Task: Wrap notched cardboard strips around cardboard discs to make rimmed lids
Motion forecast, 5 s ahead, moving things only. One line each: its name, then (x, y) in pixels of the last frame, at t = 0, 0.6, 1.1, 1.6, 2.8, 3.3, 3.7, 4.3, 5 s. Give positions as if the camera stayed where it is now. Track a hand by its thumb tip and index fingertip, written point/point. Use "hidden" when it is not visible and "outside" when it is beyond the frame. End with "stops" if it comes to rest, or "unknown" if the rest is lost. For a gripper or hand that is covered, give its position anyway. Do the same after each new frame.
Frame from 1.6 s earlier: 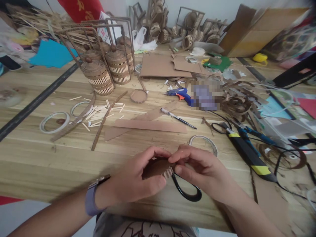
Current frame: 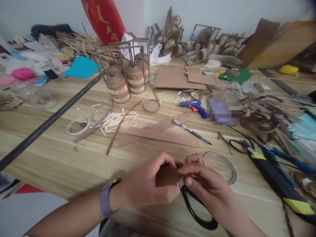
round rimmed cardboard lid: (169, 176) (169, 182) (161, 172) (166, 175) hidden (164, 167) (167, 164) (154, 154) (180, 146)
left hand: (179, 194)/(178, 172) (179, 203)/(186, 179) (168, 181)/(174, 166) (173, 188)/(178, 173) unknown
right hand: (184, 177)/(179, 175) (186, 183)/(181, 187) (234, 159)/(227, 156) (208, 118)/(206, 113) (209, 161)/(198, 156) (176, 162)/(176, 162) (177, 160)/(176, 159) (180, 155)/(175, 155) (192, 153)/(187, 151)

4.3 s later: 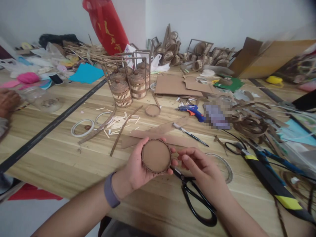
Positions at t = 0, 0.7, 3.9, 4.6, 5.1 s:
round rimmed cardboard lid: (156, 156) (181, 148) (149, 159) stops
black-handled scissors: (192, 190) (192, 190) (192, 190) (196, 186) (207, 194)
left hand: (152, 136)/(166, 141) (157, 138)/(165, 148) (171, 163)/(168, 167) (171, 163)/(170, 166) (169, 167)/(176, 171)
right hand: (181, 154)/(176, 156) (191, 152)/(187, 151) unknown

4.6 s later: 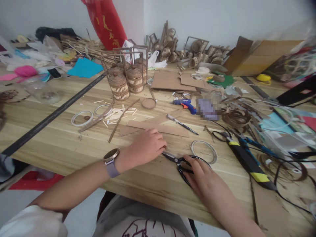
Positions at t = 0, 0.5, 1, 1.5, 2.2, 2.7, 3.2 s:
black-handled scissors: (184, 165) (192, 169) (188, 168) (183, 172) (179, 174) stops
left hand: (164, 148)/(163, 150) (162, 150)/(168, 154) (167, 155)/(166, 160) (155, 129)/(154, 137) (169, 147)/(170, 155) (165, 147)/(169, 140) (164, 153)/(171, 143)
right hand: (187, 169)/(183, 160) (185, 171)/(187, 154) (182, 170)/(185, 154) (180, 172)/(182, 159) (177, 153)/(173, 156) (172, 148)/(168, 151) (170, 153)/(168, 156)

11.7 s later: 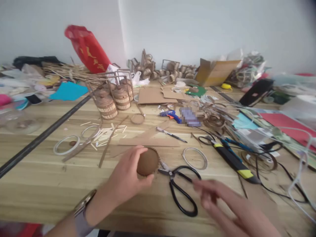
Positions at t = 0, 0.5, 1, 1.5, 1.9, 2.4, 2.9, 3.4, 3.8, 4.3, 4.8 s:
round rimmed cardboard lid: (148, 162) (144, 162) (144, 156) (143, 145) (142, 146) (142, 147) (145, 148) (146, 150) (144, 147) (145, 152) (143, 147)
round rimmed cardboard lid: (137, 118) (137, 118) (137, 118) (137, 118) (137, 118) (137, 118) (137, 118) (136, 119) (146, 119) (165, 141) (168, 140)
thin white tape roll: (195, 158) (195, 158) (195, 158) (195, 158) (195, 158) (194, 147) (139, 111) (144, 128) stops
wide cardboard strip: (149, 142) (149, 142) (149, 142) (149, 142) (149, 142) (149, 142) (149, 142) (149, 142) (149, 142) (149, 142) (142, 134)
left hand: (145, 172)/(147, 151) (146, 174)/(149, 151) (144, 167)/(146, 147) (143, 150)/(143, 139) (143, 151)/(142, 140) (144, 153)/(143, 141) (146, 158)/(146, 144) (150, 160)/(148, 146) (147, 157)/(146, 144) (147, 162)/(146, 147) (145, 155)/(145, 142)
right hand: (193, 190)/(184, 174) (156, 164)/(152, 149) (173, 155)/(170, 146) (183, 189)/(176, 166) (187, 174)/(185, 170) (191, 153)/(194, 158) (142, 120)/(144, 119) (134, 122)/(140, 116) (145, 123)/(148, 115) (168, 144)/(165, 135) (172, 146)/(168, 133)

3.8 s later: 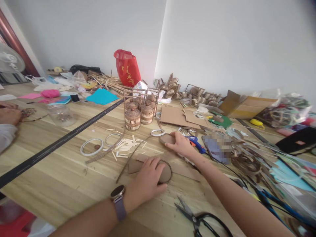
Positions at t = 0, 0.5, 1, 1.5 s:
round rimmed cardboard lid: (163, 172) (167, 180) (164, 172) (162, 179)
round rimmed cardboard lid: (168, 140) (189, 172) (192, 172) (202, 199)
wide cardboard strip: (171, 167) (171, 167) (164, 156) (168, 159)
left hand: (165, 185)/(165, 168) (167, 192)/(168, 174) (164, 182)/(165, 166) (179, 200)/(180, 174)
right hand: (166, 143)/(169, 135) (192, 178)/(188, 165) (197, 182)/(191, 162) (228, 220)/(189, 178)

